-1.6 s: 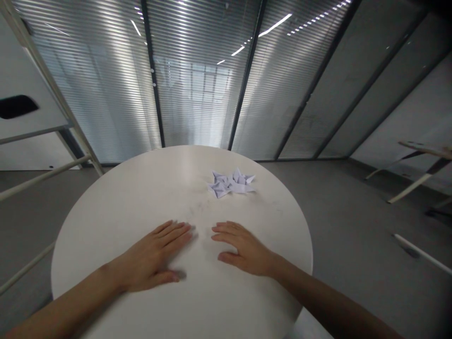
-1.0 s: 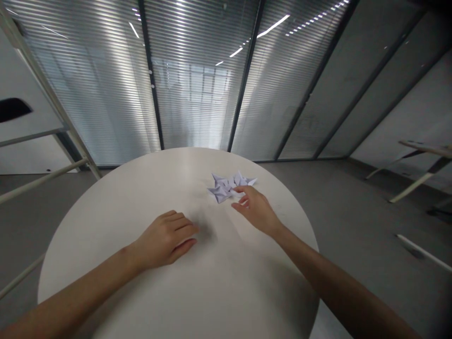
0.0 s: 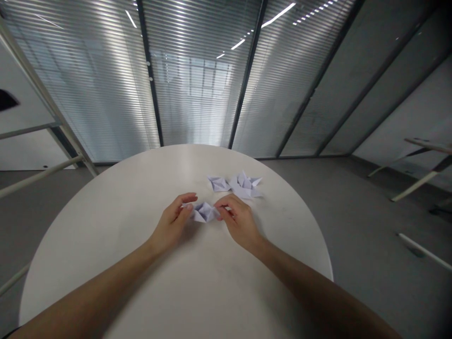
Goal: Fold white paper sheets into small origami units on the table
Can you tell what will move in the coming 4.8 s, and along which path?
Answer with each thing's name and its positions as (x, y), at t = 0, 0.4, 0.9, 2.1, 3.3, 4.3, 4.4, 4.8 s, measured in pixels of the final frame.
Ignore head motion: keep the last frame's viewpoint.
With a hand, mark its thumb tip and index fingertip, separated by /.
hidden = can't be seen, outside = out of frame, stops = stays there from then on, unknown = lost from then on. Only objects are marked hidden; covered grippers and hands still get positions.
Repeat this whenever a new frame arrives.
left hand: (192, 205)/(196, 198) (199, 213)/(199, 194) (202, 228)/(202, 196) (198, 221)/(194, 229) (198, 221)/(203, 199) (195, 218)/(207, 205) (196, 215)/(208, 209) (197, 214)/(191, 207)
right hand: (220, 208)/(215, 209) (217, 214)/(210, 211) (215, 222)/(202, 211) (208, 223)/(208, 207) (209, 220)/(203, 214) (215, 215)/(205, 201) (214, 214)/(206, 206) (212, 213)/(215, 203)

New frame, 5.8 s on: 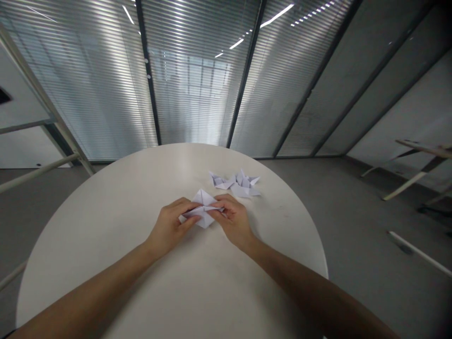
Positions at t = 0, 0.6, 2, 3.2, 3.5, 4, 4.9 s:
left hand: (199, 216)/(202, 211) (197, 209)/(194, 212) (197, 219)/(199, 209) (198, 217)/(194, 206) (195, 213)/(188, 191) (193, 211)/(194, 200) (190, 208)/(190, 210)
right hand: (210, 211)/(210, 211) (212, 210)/(209, 206) (214, 212)/(211, 199) (210, 215)/(211, 209) (211, 211)/(215, 195) (216, 210)/(213, 200) (206, 222)/(206, 213)

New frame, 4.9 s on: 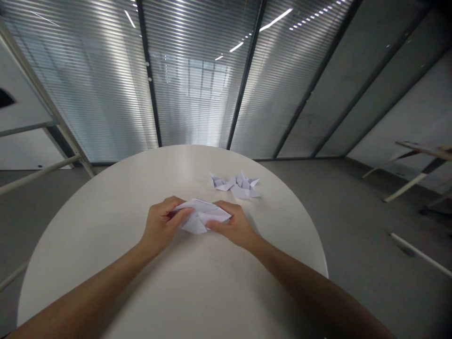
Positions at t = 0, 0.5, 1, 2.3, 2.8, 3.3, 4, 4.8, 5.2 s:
white origami paper boat: (201, 215) (204, 208) (206, 214) (197, 213) (197, 214) (197, 217) (201, 217) (200, 244) (199, 240)
left hand: (191, 209)/(191, 211) (191, 212)/(190, 189) (188, 219)/(196, 209) (180, 212)/(185, 210) (179, 224)/(181, 224) (179, 230)/(178, 224) (175, 198)/(170, 194) (193, 243)/(195, 235) (185, 219)/(196, 207)
right hand: (207, 223)/(206, 214) (212, 212)/(212, 203) (213, 211)/(207, 205) (217, 219)/(206, 219) (217, 222)/(209, 217) (224, 223)/(218, 227) (228, 195)/(228, 195) (207, 251)/(203, 230) (211, 218)/(208, 214)

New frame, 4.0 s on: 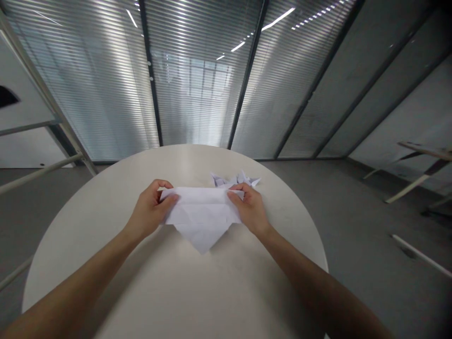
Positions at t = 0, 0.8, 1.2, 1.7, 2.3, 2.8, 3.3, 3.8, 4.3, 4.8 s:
white origami paper boat: (203, 215) (201, 241) (200, 238) (202, 241) (203, 234) (200, 216) (201, 224) (204, 217) (203, 216) (202, 228)
left hand: (177, 196)/(172, 192) (195, 240)/(196, 232) (187, 217)/(197, 205) (193, 225)/(195, 226) (188, 257)/(197, 221) (184, 204)/(182, 212) (189, 217)/(192, 210) (176, 201)/(176, 203) (174, 198)/(169, 186) (179, 205)/(182, 204)
right hand: (230, 193)/(229, 193) (208, 249)/(204, 228) (212, 216)/(209, 212) (209, 222)/(207, 218) (220, 260)/(207, 218) (217, 202)/(219, 209) (208, 235)/(205, 211) (228, 197)/(227, 202) (231, 192)/(234, 199) (225, 196)/(227, 202)

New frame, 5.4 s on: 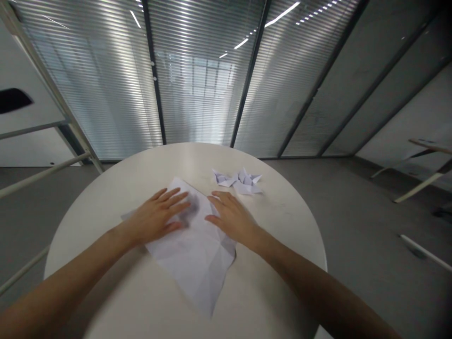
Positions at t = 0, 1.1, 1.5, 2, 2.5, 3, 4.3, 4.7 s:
white origami paper boat: (192, 242) (134, 201) (130, 204) (137, 196) stops
white origami paper boat: (225, 179) (225, 179) (222, 180) (219, 185) (205, 194) (206, 198) (211, 204) (214, 209)
left hand: (179, 222)/(189, 204) (143, 205)/(120, 210) (166, 205)/(163, 188) (175, 191)/(166, 177) (199, 189)/(204, 186) (203, 199)/(203, 187) (206, 214)/(208, 190) (206, 213)/(213, 199)
right hand: (208, 220)/(207, 199) (220, 197)/(219, 182) (228, 191)/(225, 183) (227, 188)/(225, 189) (215, 199)/(216, 196) (214, 207)/(211, 192) (211, 213)/(210, 194) (211, 215)/(210, 197)

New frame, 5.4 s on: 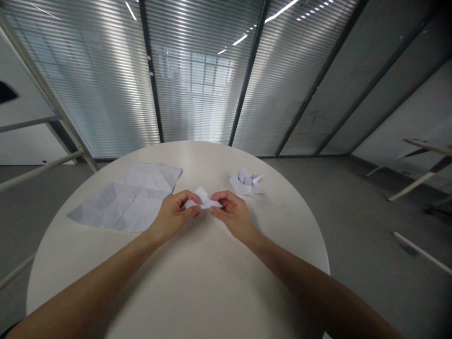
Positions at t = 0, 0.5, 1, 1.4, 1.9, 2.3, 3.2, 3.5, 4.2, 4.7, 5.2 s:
left hand: (201, 208)/(198, 203) (199, 205)/(203, 209) (200, 209)/(193, 199) (202, 211)/(202, 198) (203, 206)/(200, 209) (202, 205)/(198, 191) (192, 211)/(201, 188) (200, 210)/(203, 195) (203, 208)/(195, 186) (201, 209)/(196, 191) (192, 205)/(198, 207)
right hand: (211, 209)/(215, 198) (215, 206)/(216, 198) (210, 209)/(217, 202) (214, 205)/(219, 205) (219, 204)/(221, 197) (214, 211)/(214, 192) (210, 212)/(210, 192) (217, 206)/(211, 192) (212, 205)/(214, 192) (217, 204)/(221, 192) (217, 205)/(216, 199)

